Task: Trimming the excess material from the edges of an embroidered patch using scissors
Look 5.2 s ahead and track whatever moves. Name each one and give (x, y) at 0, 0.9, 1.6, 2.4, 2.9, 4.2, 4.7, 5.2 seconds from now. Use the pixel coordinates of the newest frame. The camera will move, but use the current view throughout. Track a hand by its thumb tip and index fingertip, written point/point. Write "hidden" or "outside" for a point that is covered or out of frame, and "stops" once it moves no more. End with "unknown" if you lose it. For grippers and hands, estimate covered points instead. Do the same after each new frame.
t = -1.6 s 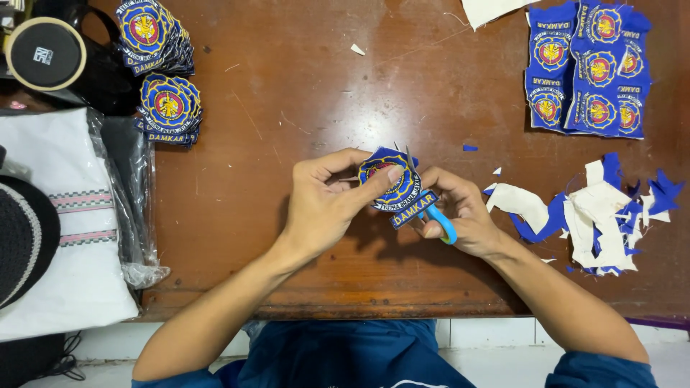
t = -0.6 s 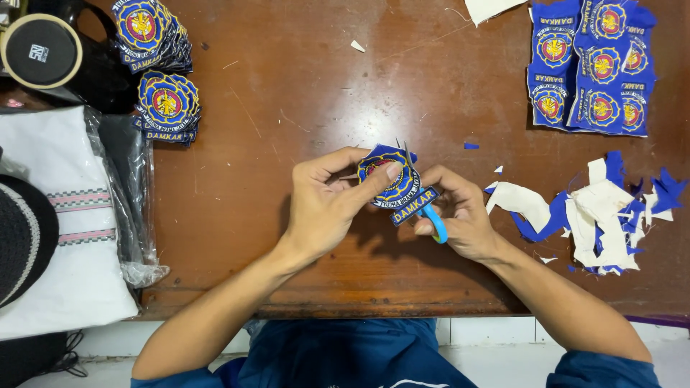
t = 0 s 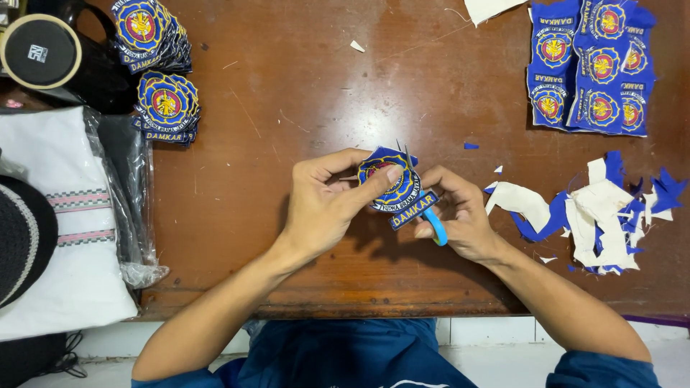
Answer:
blue embroidered DAMKAR patch: (394, 186) (391, 188) (387, 188) (377, 193) (374, 195) (381, 191) (382, 193) (387, 194)
left hand: (409, 171)/(403, 160) (402, 177)/(398, 164) (397, 173)/(392, 165) (388, 179)/(385, 170) (387, 184)/(384, 175) (391, 171)/(387, 163) (390, 173)/(387, 164) (396, 174)/(393, 167)

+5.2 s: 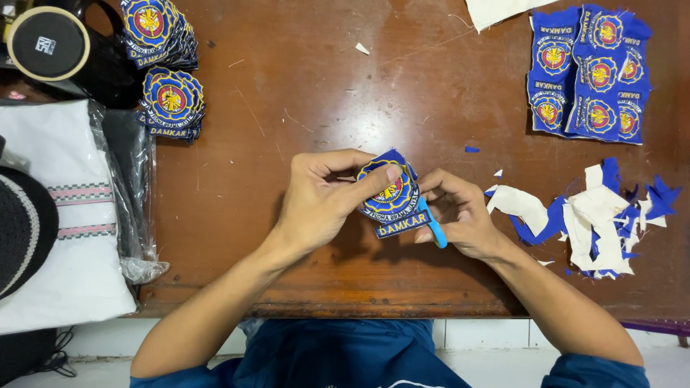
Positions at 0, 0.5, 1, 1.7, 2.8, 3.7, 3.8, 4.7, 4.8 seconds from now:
blue-handled scissors: (423, 203) (422, 203) (423, 202) (425, 205) (422, 199) (420, 194) (420, 194) (422, 185) (426, 177)
right hand: (409, 236)/(410, 194) (409, 237)/(411, 195) (410, 237)/(410, 195) (419, 243)/(414, 197) (410, 232)/(411, 194) (406, 227)/(411, 194) (406, 226)/(411, 193) (410, 212)/(415, 188) (415, 205)/(419, 183)

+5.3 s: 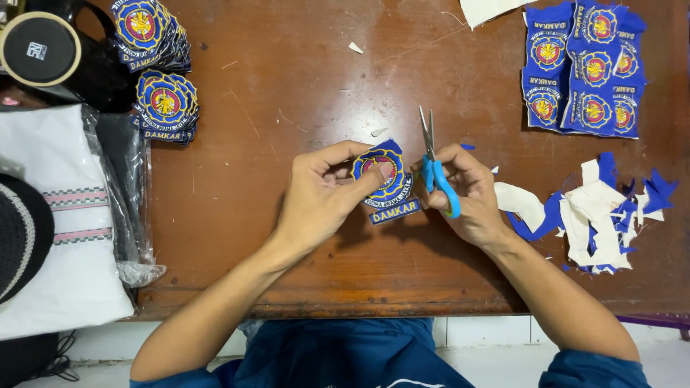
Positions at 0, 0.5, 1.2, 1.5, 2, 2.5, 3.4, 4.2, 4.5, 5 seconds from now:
blue embroidered DAMKAR patch: (384, 181) (365, 155) (373, 157) (374, 158) (371, 156) (370, 155) (372, 159) (371, 170) stops
blue-handled scissors: (433, 166) (415, 185) (410, 189) stops
left hand: (393, 169)/(391, 156) (381, 156)/(376, 139) (388, 166)/(382, 159) (388, 168)/(383, 162) (387, 169)/(381, 163) (391, 165)/(381, 158) (397, 163)/(387, 159) (389, 166)/(382, 168) (397, 164)/(391, 164) (393, 165)/(386, 164)
right hand: (426, 196)/(426, 165) (414, 226)/(412, 184) (410, 229)/(409, 188) (410, 229)/(409, 188) (409, 228)/(407, 189) (406, 224)/(404, 187) (402, 224)/(403, 188) (408, 230)/(406, 191) stops

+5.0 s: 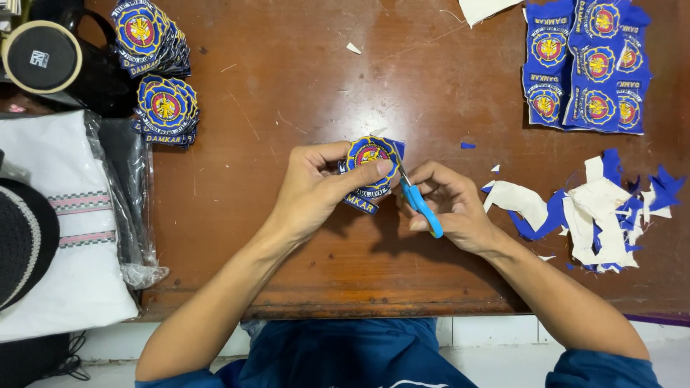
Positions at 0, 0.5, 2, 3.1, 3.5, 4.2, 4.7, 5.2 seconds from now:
blue embroidered DAMKAR patch: (370, 169) (368, 175) (374, 176) (377, 178) (378, 181) (376, 182) (371, 185) (369, 187)

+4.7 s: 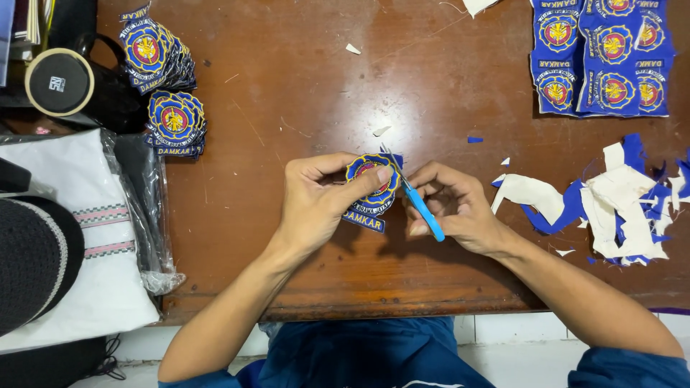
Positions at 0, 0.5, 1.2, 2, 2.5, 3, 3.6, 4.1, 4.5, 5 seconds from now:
blue embroidered DAMKAR patch: (372, 188) (369, 190) (363, 195) (358, 198) (355, 199) (353, 205) (355, 192) (356, 195) (358, 195) (363, 195)
left hand: (390, 176)/(383, 168) (390, 177)/(384, 172) (387, 185)/(381, 178) (379, 188)/(376, 182) (377, 193)/(375, 186) (375, 194)/(373, 187) (370, 183)/(367, 182) (375, 187)/(370, 185) (378, 186)/(371, 186) (386, 186)/(381, 181)
right hand: (407, 230)/(405, 190) (408, 234)/(406, 192) (409, 241)/(406, 199) (410, 246)/(405, 203) (412, 249)/(404, 210) (413, 253)/(404, 211) (419, 243)/(408, 206) stops

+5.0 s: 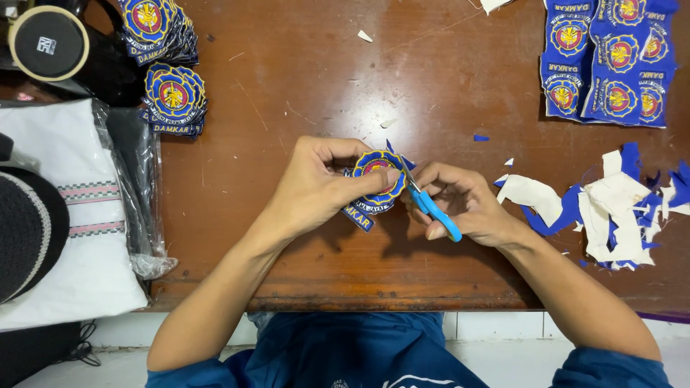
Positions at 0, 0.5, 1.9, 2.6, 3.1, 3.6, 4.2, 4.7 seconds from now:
blue embroidered DAMKAR patch: (375, 184) (380, 185) (389, 181) (387, 182) (382, 184) (379, 186) (374, 188) (368, 193)
left hand: (400, 176)/(394, 171) (407, 176)/(402, 170) (409, 160)/(402, 150) (408, 162)/(400, 150) (404, 165)/(397, 152) (400, 166)/(394, 155) (394, 171)/(391, 160) (389, 176)/(390, 166)
right hand: (424, 237)/(412, 196) (427, 230)/(416, 195) (423, 221)/(414, 185) (416, 219)/(412, 183) (417, 222)/(414, 186) (416, 229)/(413, 187) (411, 232)/(410, 189) (412, 238)/(410, 197)

